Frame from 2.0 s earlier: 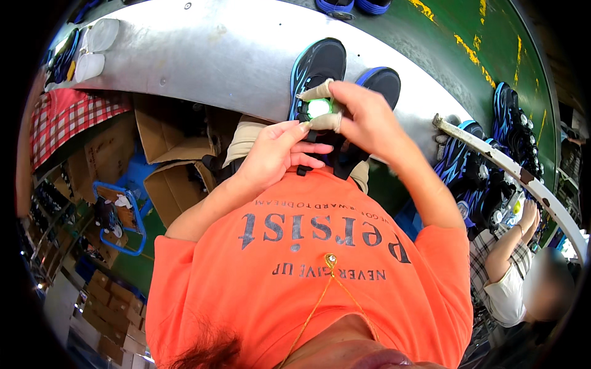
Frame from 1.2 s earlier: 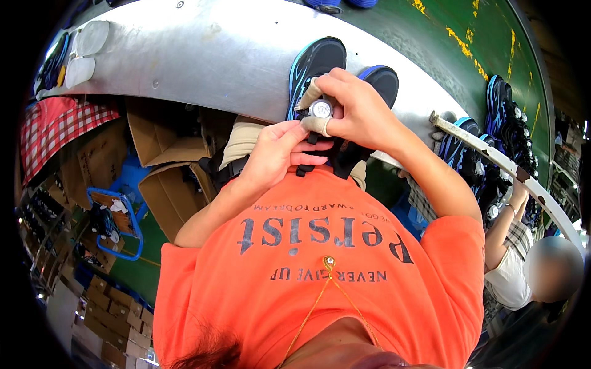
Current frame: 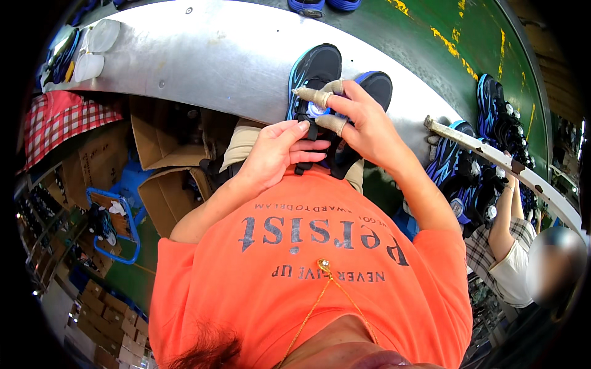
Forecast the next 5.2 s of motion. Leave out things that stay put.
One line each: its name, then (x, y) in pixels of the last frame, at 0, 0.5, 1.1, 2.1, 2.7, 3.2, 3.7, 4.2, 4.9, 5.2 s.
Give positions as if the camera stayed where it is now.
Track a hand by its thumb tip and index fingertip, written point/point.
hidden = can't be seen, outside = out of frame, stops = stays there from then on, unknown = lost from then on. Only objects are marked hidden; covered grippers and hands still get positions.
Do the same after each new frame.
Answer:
black and blue dial sneaker: (313, 92) (309, 95) (307, 94) outside stops
black and blue dial sneaker: (364, 111) (364, 111) (353, 118) outside stops
black and blue dial sneaker: (307, 6) (307, 6) (307, 6) outside (263, 45) (275, 68) stops
black and blue dial sneaker: (344, 4) (344, 4) (344, 4) outside (312, 61) (335, 88) (335, 88) (352, 110) (348, 113) (356, 112)
left hand: (302, 123)/(317, 126) (300, 123)/(316, 127) (328, 170)/(331, 153) outside (281, 115)/(278, 95) (410, 324)/(415, 313) (380, 165)/(394, 155) (330, 105)/(330, 95) (323, 94)/(317, 94) (344, 123)/(336, 129)
right hand: (324, 120)/(309, 91) (315, 122)/(304, 97) (378, 99)/(377, 81) (431, 50)/(440, 35) (402, 103)/(400, 89) (391, 134)/(386, 122) (382, 91)/(366, 67) (362, 124)/(357, 84) (358, 124)/(353, 105) (369, 131)/(353, 97)

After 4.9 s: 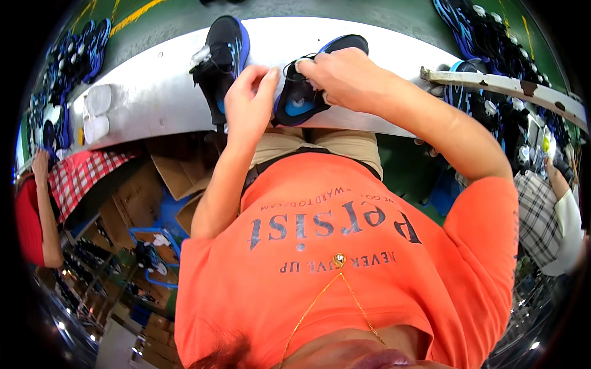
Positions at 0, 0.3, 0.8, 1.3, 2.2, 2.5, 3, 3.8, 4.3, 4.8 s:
black and blue dial sneaker: (223, 67) (223, 67) (223, 67) (223, 67) (255, 78) (254, 81) (263, 72) (270, 84) (276, 89) (273, 92)
black and blue dial sneaker: (316, 83) (319, 78) (321, 78) (315, 79) (311, 89) (311, 89) (311, 89) (322, 86) (324, 93) (321, 95)
left hand: (282, 74)/(282, 77) (310, 92)/(309, 101) (310, 94)/(315, 107) (281, 104)/(291, 107) (231, 80)/(235, 81) (256, 94)/(254, 103) (265, 98)/(264, 106) (282, 93)/(283, 80) (279, 91)/(286, 81) (279, 92)/(281, 84)
right hand: (331, 89)/(315, 73) (339, 92)/(309, 66) (318, 89)/(300, 63) (311, 62)/(292, 45) (277, 80)/(248, 68) (278, 82)/(242, 69) (266, 86)/(239, 67) (337, 103)/(321, 80) (338, 107)/(325, 82) (323, 114)/(322, 89)

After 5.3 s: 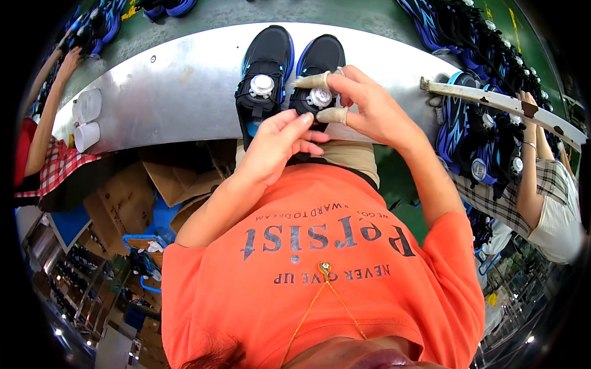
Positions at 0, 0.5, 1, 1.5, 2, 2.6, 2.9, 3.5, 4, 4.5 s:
black and blue dial sneaker: (264, 83) (264, 83) (266, 95) (268, 103) (269, 105) (269, 102) (273, 103) (270, 86) (210, 83) outside
black and blue dial sneaker: (317, 90) (317, 89) (314, 94) (314, 94) (314, 94) (314, 94) (314, 94) (320, 88) (249, 67) outside
black and blue dial sneaker: hidden hidden hidden hidden hidden hidden hidden hidden outside (269, 60)
black and blue dial sneaker: hidden hidden hidden hidden hidden hidden hidden hidden outside (323, 60)
left hand: (311, 119)/(321, 121) (312, 120)/(325, 119) (276, 101)/(277, 77) (274, 116)/(277, 86) (268, 115)/(274, 88) (262, 116)/(275, 96) (276, 114)/(280, 98) (311, 155)/(309, 129) (237, 104)/(226, 117) outside
right hand: (322, 110)/(318, 90) (318, 113)/(312, 87) (252, 42)/(251, 29) (243, 46)/(240, 38) (246, 46)/(240, 37) (250, 47)/(244, 38) (253, 44)/(246, 36) (328, 19)/(320, 22) outside (300, 128)/(289, 110)

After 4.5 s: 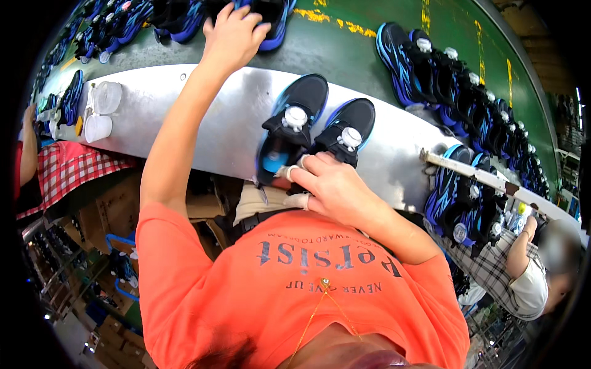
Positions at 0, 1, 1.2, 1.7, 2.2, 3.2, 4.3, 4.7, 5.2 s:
black and blue dial sneaker: (226, 17) (207, 18) stops
black and blue dial sneaker: (272, 22) (268, 36) stops
black and blue dial sneaker: (290, 127) (297, 129) (297, 129) (297, 129) (286, 130) (291, 111) (295, 124) stops
black and blue dial sneaker: (340, 140) (347, 152) (343, 149) (344, 159) (335, 163) (335, 163) (328, 151) stops
left hand: (260, 26)/(253, 22) (330, 171)/(319, 177) (327, 169)/(324, 177) (333, 175)/(334, 183) (276, 135)/(274, 128) (265, 135)/(268, 143) (284, 136)/(302, 120) (310, 173)/(317, 176) (317, 171)/(327, 170)
right hand: (307, 194)/(300, 177) (345, 167)/(337, 146) (344, 169)/(335, 152) (338, 169)/(334, 134) (303, 124)/(277, 95) (263, 135)/(244, 111) (318, 168)/(316, 147) (328, 165)/(323, 141) (325, 171)/(324, 147)

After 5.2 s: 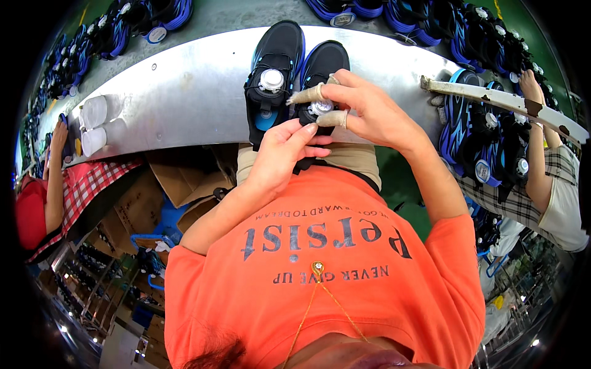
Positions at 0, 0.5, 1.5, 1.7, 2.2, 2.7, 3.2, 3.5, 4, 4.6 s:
black and blue dial sneaker: (272, 81) (272, 81) (274, 95) (275, 93) (274, 96) (274, 99) (268, 86) (266, 85) stops
black and blue dial sneaker: (321, 97) (325, 97) (315, 107) (315, 107) (315, 107) (315, 107) (315, 107) (315, 107) (315, 107) (313, 99)
black and blue dial sneaker: (327, 9) (327, 9) (327, 9) (327, 9) (327, 9) (327, 9) (327, 9) (327, 9) (327, 9) outside
black and blue dial sneaker: (365, 7) (365, 7) (365, 7) (365, 7) (365, 7) (365, 7) (365, 7) (365, 7) (365, 7) outside
left hand: (312, 124)/(325, 121) (315, 124)/(329, 121) (284, 106)/(284, 77) (281, 101)/(289, 70) (276, 103)/(289, 76) (272, 109)/(288, 94) (267, 112)/(285, 112) (263, 109)/(283, 109) (264, 105)/(284, 105) (313, 145)/(313, 93)
right hand: (319, 122)/(313, 96) (322, 118)/(319, 94) (261, 48)/(253, 34) (259, 49)/(252, 35) (261, 51)/(256, 35) (259, 53)/(251, 39) (292, 100)/(263, 89) (277, 106)/(263, 87) (287, 98)/(254, 86) (273, 13)/outside

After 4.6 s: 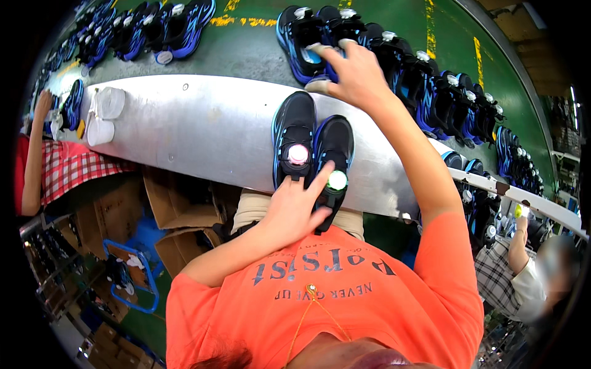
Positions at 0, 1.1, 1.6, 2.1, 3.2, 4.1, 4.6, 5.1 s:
black and blue dial sneaker: (295, 143) (227, 12) stops
black and blue dial sneaker: (331, 168) (264, 26) stops
black and blue dial sneaker: (300, 44) (289, 128) (289, 128) (289, 128) (303, 139) (315, 149) (323, 150) (337, 162)
black and blue dial sneaker: (338, 42) (331, 144) (339, 160) (343, 154) (343, 164) (348, 164) (352, 163) (360, 174)
left hand: (319, 205)/(331, 163) (308, 170)/(303, 154) (318, 145)/(308, 147) (333, 173)/(331, 180) (295, 157)/(297, 163) (323, 162)/(324, 146) (323, 173)/(335, 157) (335, 156)/(346, 137)
right hand: (313, 80)/(319, 48) (364, 157)/(317, 128) (351, 168)/(339, 150) (347, 171)/(338, 151) (311, 151)/(280, 120) (356, 184)/(348, 159) (356, 175)/(355, 152) (363, 182)/(370, 165)

